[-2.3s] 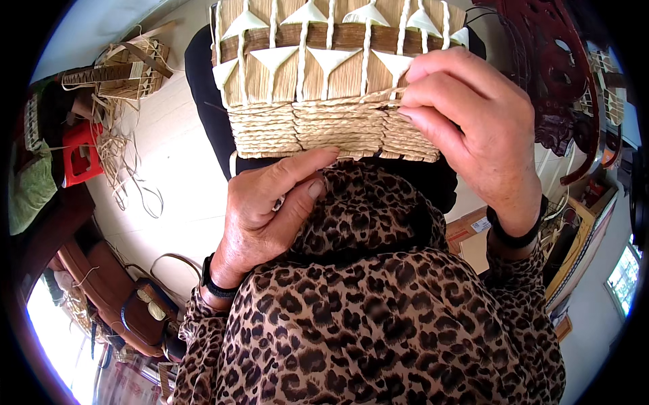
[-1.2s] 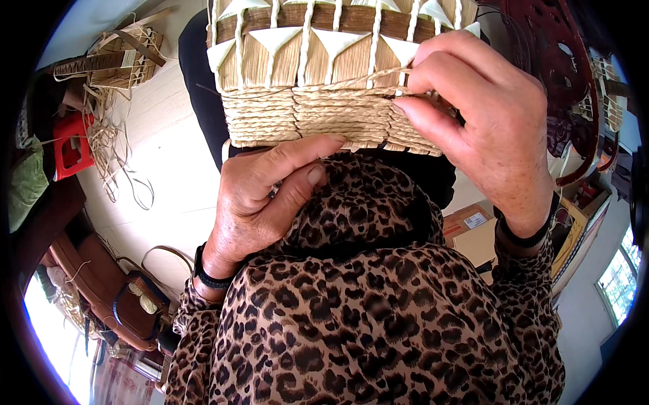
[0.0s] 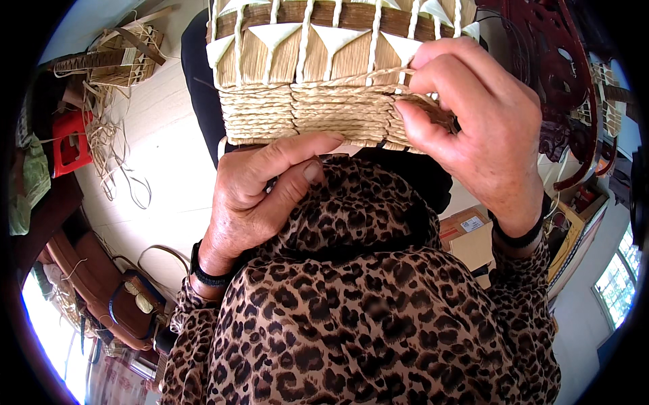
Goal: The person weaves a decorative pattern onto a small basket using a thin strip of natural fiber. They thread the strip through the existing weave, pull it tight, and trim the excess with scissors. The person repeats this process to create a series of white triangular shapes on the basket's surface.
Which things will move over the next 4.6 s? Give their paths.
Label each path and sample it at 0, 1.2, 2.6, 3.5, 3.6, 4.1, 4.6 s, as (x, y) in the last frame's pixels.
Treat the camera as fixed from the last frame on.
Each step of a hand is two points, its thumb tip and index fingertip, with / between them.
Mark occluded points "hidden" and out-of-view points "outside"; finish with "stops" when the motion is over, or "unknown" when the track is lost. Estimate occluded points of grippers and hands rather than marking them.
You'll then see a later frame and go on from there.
twisted straw cord strands: (380, 77) (390, 81) (391, 81) (387, 81) (389, 82) (388, 84) (384, 97)
left hand: (325, 161)/(341, 130) (327, 159)/(347, 134) (326, 160)/(343, 134) (322, 160)/(341, 135) (323, 159)/(343, 134) (324, 161)/(345, 138) (308, 170)/(330, 132)
right hand: (419, 95)/(425, 87) (418, 102)/(438, 87) (417, 106)/(437, 87) (408, 114)/(434, 86) (410, 117)/(434, 91) (417, 120)/(435, 91) (424, 110)/(431, 93)

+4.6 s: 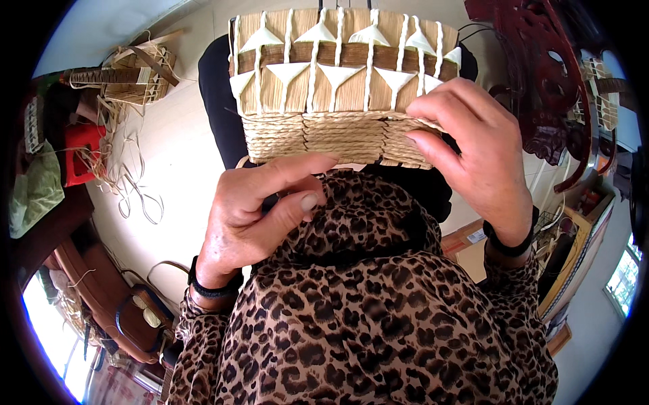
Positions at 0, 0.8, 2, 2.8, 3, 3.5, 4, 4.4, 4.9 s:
woven basket with wire handle: (341, 86) (331, 77) (343, 92) (328, 90) (331, 89) (317, 86) (315, 90) (312, 86) (283, 89)
twisted straw cord strands: (385, 115) (371, 102) (367, 125) (378, 118) (378, 127) (353, 160) (363, 163) (319, 189) (361, 168)
left hand: (315, 188)/(335, 151) (276, 122)/(289, 93) (268, 117)/(264, 106) (201, 177)/(201, 153) (295, 208)/(303, 185) (316, 138)/(326, 117) (328, 155)/(342, 132) (301, 148)/(348, 131) (250, 127)/(275, 80)
right hand: (425, 125)/(429, 109) (419, 89)/(421, 85) (446, 121)/(447, 120) (417, 109)/(427, 117) (409, 123)/(421, 128) (387, 170)/(399, 164) (399, 170)/(407, 166) (346, 200)/(375, 200) (362, 121)/(372, 126)

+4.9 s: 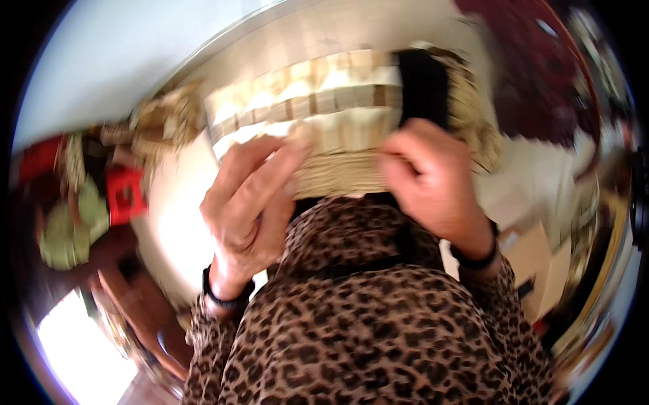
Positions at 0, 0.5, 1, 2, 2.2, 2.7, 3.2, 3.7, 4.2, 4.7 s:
woven basket with wire handle: (314, 122) (404, 106) (354, 100) (209, 163) (223, 175) (246, 177) (264, 184) (273, 226) (287, 209) (349, 122)
twisted straw cord strands: (389, 190) (431, 165) (477, 136) (454, 174) stops
blue-handled scissors: hidden hidden hidden (408, 33) (408, 33) (408, 33) (408, 33) (404, 53) (405, 40) outside
bare black wire basket frame: hidden hidden hidden (501, 78) (512, 72) (548, 81) stops
left hand: (288, 163)/(302, 123) (177, 206)/(177, 192) (217, 163)/(222, 142) (165, 175)/(178, 156) (165, 184)/(181, 163) (177, 196)/(199, 169) (191, 215)/(216, 182) (190, 261)/(203, 223) (204, 230)/(221, 202) (252, 146)/(270, 124)
right hand: (389, 143)/(399, 147) (496, 119)/(503, 125) (503, 143)/(495, 107) (522, 137)/(509, 138) (536, 135)/(531, 128) (469, 109)/(468, 98) (411, 57)/(411, 58) (407, 70)/(412, 64) (397, 47)/(400, 40) (493, 1)/outside

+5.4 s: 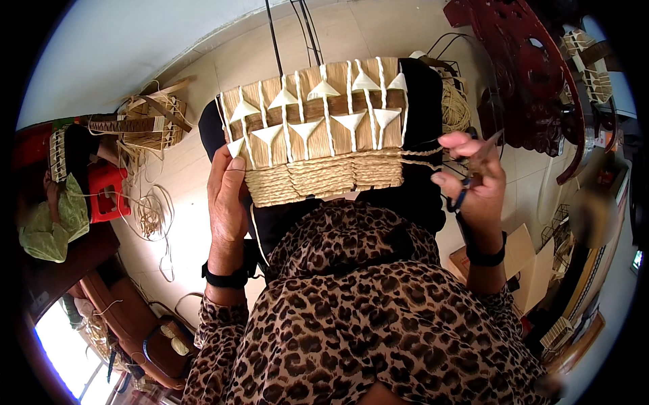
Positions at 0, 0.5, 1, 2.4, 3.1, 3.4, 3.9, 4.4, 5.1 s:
woven basket with wire handle: (314, 130) (318, 127) (313, 113) (307, 124) (306, 118) (308, 119) (306, 120) (309, 122) (311, 119)
twisted straw cord strands: (418, 157) (419, 154) (419, 172) (403, 155) (409, 148) (411, 148) (417, 152) (422, 153) (394, 153)
blue-handled scissors: (473, 172) (452, 148) (480, 177) (481, 133) (492, 148) (491, 144) (496, 144) (493, 138) (374, 133)
left hand: (244, 150)/(253, 128) (239, 190)/(242, 187) (350, 145)/(350, 116) (326, 182)/(331, 170) (332, 150)/(339, 139) (353, 160)/(358, 142) (362, 156)/(368, 138) (371, 152)/(376, 141) (376, 152)/(383, 141)
right hand: (437, 169)/(460, 137) (434, 153)/(453, 118) (448, 171)/(465, 147) (454, 144)/(466, 114) (464, 143)/(475, 110) (464, 143)/(475, 108) (467, 150)/(479, 116) (471, 149)/(483, 115) (400, 151)/(406, 117)

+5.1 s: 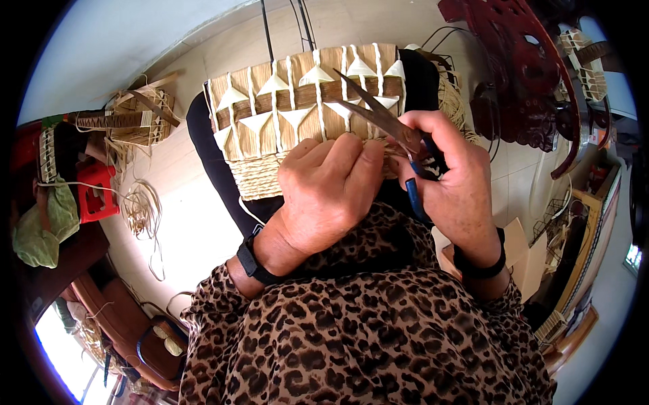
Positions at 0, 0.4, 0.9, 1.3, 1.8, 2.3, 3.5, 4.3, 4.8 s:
woven basket with wire handle: (304, 113) (310, 117) (313, 121) (317, 118) (318, 118) (307, 104) (316, 90) (322, 89) (321, 89)
twisted straw cord strands: (391, 150) (399, 143) (376, 146) (377, 142) (374, 148) (379, 149) (401, 139) (412, 146) (393, 142)
blue-handled scissors: (401, 137) (424, 128) (428, 126) (429, 120) (420, 126) (404, 123) (416, 203) (398, 172) (391, 168)
left hand: (372, 148)/(380, 137) (387, 153)/(391, 136) (286, 193)/(294, 173) (289, 184)/(297, 165) (319, 176)/(327, 159) (368, 145)/(382, 132) (382, 135)/(382, 142) (396, 140)/(394, 150) (388, 142)/(384, 152)
right hand: (398, 147)/(405, 113) (404, 139)/(414, 111) (409, 141)/(414, 107) (409, 136)/(416, 105) (403, 139)/(413, 111) (391, 138)/(401, 105) (395, 222)/(410, 189) (373, 187)/(398, 168) (369, 183)/(393, 175)

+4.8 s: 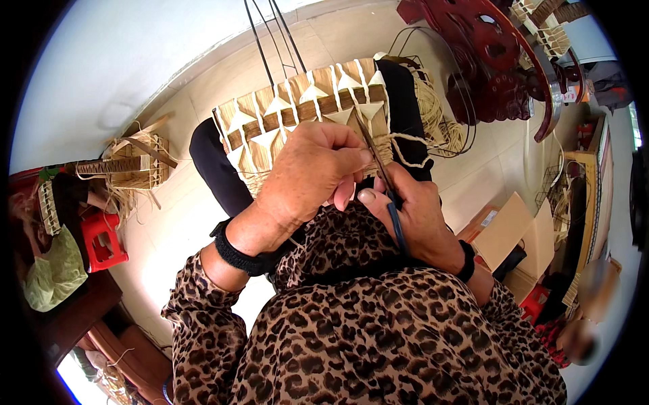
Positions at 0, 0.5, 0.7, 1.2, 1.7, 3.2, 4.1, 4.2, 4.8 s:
woven basket with wire handle: (302, 111) (281, 124) (274, 125) (271, 128) (273, 148) (304, 138) (304, 135) (303, 134) (299, 141)
twisted straw cord strands: (377, 147) hidden hidden hidden hidden (347, 154) (339, 154) (333, 150) (339, 157)
blue-handled scissors: (381, 172) (459, 170) (430, 172) (400, 195) hidden hidden hidden hidden hidden
left hand: (373, 147)/(370, 158) (335, 160)/(339, 166) (316, 167)/(322, 166) (326, 193)/(339, 175) (288, 254)/(299, 235) (328, 180)/(334, 160) (320, 159)/(314, 143) (321, 157)/(314, 142) (327, 182)/(328, 168)
right hand: (363, 190)/(385, 179) (445, 151)/(458, 142) (425, 174)/(437, 160) (401, 199)/(406, 185) (394, 196)/(394, 190) (372, 136)/(377, 129) (378, 146)/(377, 130) (378, 146)/(377, 131) (374, 146)/(375, 137)

